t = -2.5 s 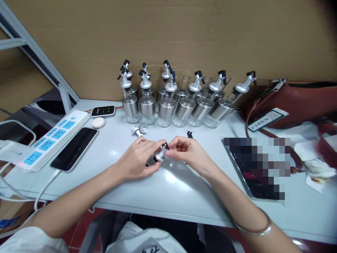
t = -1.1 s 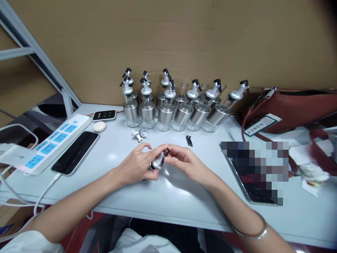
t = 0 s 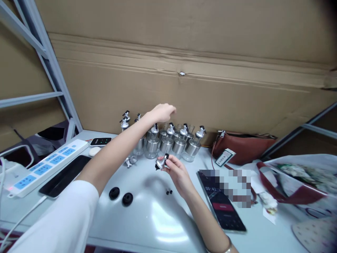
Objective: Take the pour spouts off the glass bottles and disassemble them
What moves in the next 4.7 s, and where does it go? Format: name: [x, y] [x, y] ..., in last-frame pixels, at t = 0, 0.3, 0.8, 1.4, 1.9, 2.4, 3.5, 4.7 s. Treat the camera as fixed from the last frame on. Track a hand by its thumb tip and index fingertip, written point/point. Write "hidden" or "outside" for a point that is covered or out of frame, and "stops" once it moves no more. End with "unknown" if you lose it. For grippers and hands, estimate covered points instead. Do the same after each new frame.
silver pour spout with black lever and stopper: [162, 163] [161, 163] [161, 164] [168, 163] [166, 158] [173, 160] [159, 160] [164, 158]
glass bottle with steel sleeve: [162, 135] [163, 134] [169, 117] [156, 158] [150, 170] [152, 178] [149, 178] [153, 169]
left hand: [167, 116]/[174, 115] [165, 128]/[171, 126] [171, 105]/[179, 96] [157, 134]/[150, 127] [156, 160]/[153, 152] [164, 176]/[157, 154] [161, 176]/[158, 159] [164, 168]/[161, 159]
right hand: [166, 160]/[161, 159] [165, 160]/[161, 160] [165, 161]/[161, 160] [170, 160]/[166, 158] [167, 159]/[168, 152] [176, 165]/[182, 154] [161, 169]/[165, 153] [179, 163]/[188, 151]

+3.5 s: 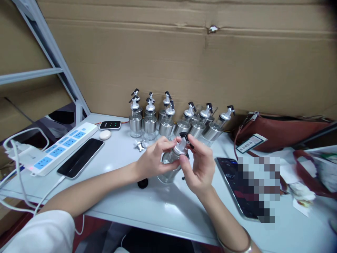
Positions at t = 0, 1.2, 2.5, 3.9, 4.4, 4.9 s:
silver pour spout with black lever and stopper: [181, 146] [185, 143] [184, 101] stops
glass bottle with steel sleeve: [169, 167] [173, 156] hidden [178, 119] stops
silver pour spout body: [145, 143] [145, 143] hidden [154, 152] [164, 166] [164, 164]
left hand: [181, 163]/[180, 145] [184, 155]/[183, 145] [187, 127]/[190, 111] [150, 153]/[151, 153] [156, 163]/[161, 164] [159, 167]/[164, 164]
right hand: [182, 156]/[190, 138] [205, 149]/[220, 135] [210, 140]/[209, 134] [199, 144]/[195, 142] [170, 159]/[165, 156] [170, 158]/[167, 157]

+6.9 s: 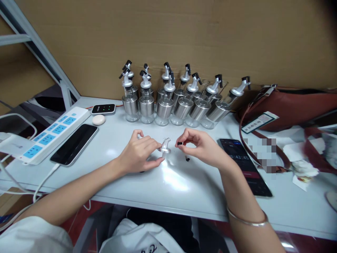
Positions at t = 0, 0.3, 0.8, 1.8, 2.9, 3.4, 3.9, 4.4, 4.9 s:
silver pour spout body: [165, 147] [165, 148] [165, 148] [166, 149] [166, 149] [171, 139] [177, 142] [172, 149] [172, 145]
small black nozzle tip: [180, 144] [175, 139] [172, 139] [173, 140] [173, 141] hidden hidden hidden hidden
black ribbed stopper: [142, 168] [142, 168] [142, 168] [142, 168] [142, 168] [142, 168] [145, 163] [160, 148] [161, 143]
left hand: [163, 156]/[160, 149] [162, 156]/[160, 149] [163, 156]/[161, 150] [163, 156]/[161, 150] [162, 156]/[162, 149] [147, 160]/[151, 154] [145, 163]/[152, 161] [155, 153]/[163, 147] [155, 147]/[158, 144]
right hand: [179, 147]/[182, 146] [175, 142]/[174, 139] [173, 141]/[172, 137] [174, 141]/[166, 142] [173, 142]/[167, 141] [175, 131]/[170, 135] [176, 131]/[172, 140] [168, 141]/[168, 146] [174, 141]/[170, 141]

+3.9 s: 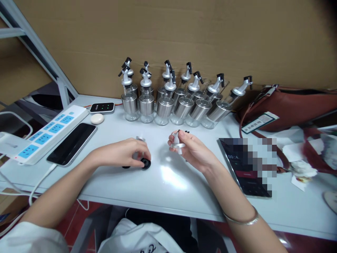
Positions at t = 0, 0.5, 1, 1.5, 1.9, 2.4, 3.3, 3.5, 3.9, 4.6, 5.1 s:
silver pour spout body: [177, 142] [173, 149] [172, 146] [174, 146] [177, 131] [170, 137] [166, 137] [162, 134] [159, 134] [160, 139] [159, 141]
small black nozzle tip: hidden hidden hidden [179, 139] [189, 127] [184, 129] [175, 132] [170, 128] [165, 130] [165, 133] hidden
black ribbed stopper: [145, 164] [160, 149] [162, 143] [161, 140] [162, 142] [162, 144] [159, 144] [157, 141] [158, 142] [159, 146] [158, 145]
left hand: [145, 163]/[152, 161] [155, 153]/[164, 147] [155, 147]/[158, 144] [156, 144]/[155, 142] [156, 148]/[156, 146] [156, 149]/[157, 148] [156, 150]/[166, 133] [155, 146]/[163, 131] [157, 150]/[161, 135] [157, 151]/[160, 142] [156, 150]/[164, 135]
right hand: [176, 131]/[172, 140] [169, 142]/[168, 146] [175, 141]/[170, 141] [176, 142]/[171, 140] [184, 127]/[179, 127] [177, 133]/[171, 131] [168, 137]/[165, 142] [162, 145]/[162, 140] [162, 149]/[159, 136] [165, 152]/[161, 144] [162, 152]/[161, 141]

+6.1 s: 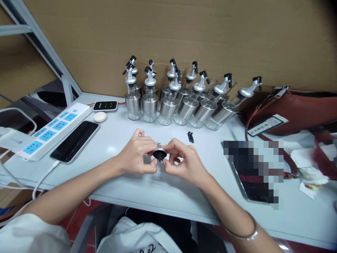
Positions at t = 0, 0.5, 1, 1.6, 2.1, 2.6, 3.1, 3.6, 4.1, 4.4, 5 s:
silver pour spout body: [160, 148] [168, 136] [168, 139] [166, 143] stops
small black nozzle tip: hidden [169, 128] [172, 130] [164, 133] [164, 136] [165, 135] [166, 134] hidden hidden hidden hidden
black ribbed stopper: [160, 155] [167, 145] [163, 146] [163, 152] [163, 153] [164, 153] stops
black flip lever: [190, 137] [190, 137] [190, 137] [190, 137] [192, 131] [172, 133] [170, 135] [169, 135] [171, 131] [169, 133] [167, 134]
left hand: [154, 159]/[148, 158] [144, 136]/[146, 137] [160, 151]/[164, 139] [162, 156]/[166, 147] [162, 157]/[170, 150] [163, 156]/[170, 149] [162, 154]/[170, 147] [162, 156]/[170, 146] stops
right hand: [166, 162]/[166, 155] [170, 152]/[172, 141] [167, 150]/[172, 145] [197, 137]/[196, 139] [193, 136]/[195, 139] [175, 141]/[179, 143] [173, 142]/[177, 145] [172, 143]/[176, 143] [175, 138]/[174, 137] [172, 140]/[172, 139] [171, 142]/[171, 141]

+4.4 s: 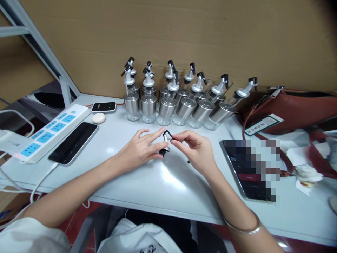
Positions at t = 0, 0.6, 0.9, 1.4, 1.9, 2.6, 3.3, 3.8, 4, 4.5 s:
left hand: [161, 155]/[166, 145] [162, 155]/[167, 145] [162, 155]/[167, 143] [162, 154]/[164, 142] [161, 157]/[164, 144] [161, 154]/[167, 145] [160, 153]/[166, 144] [160, 154]/[167, 146] [158, 153]/[167, 148] [153, 149]/[165, 147]
right hand: [171, 141]/[171, 140] [169, 142]/[170, 141] [171, 142]/[171, 141] [163, 150]/[165, 135] [167, 148]/[167, 148] [170, 141]/[170, 137] [171, 141]/[169, 139] [167, 141]/[169, 143] [168, 140]/[169, 134] [168, 139]/[167, 133]

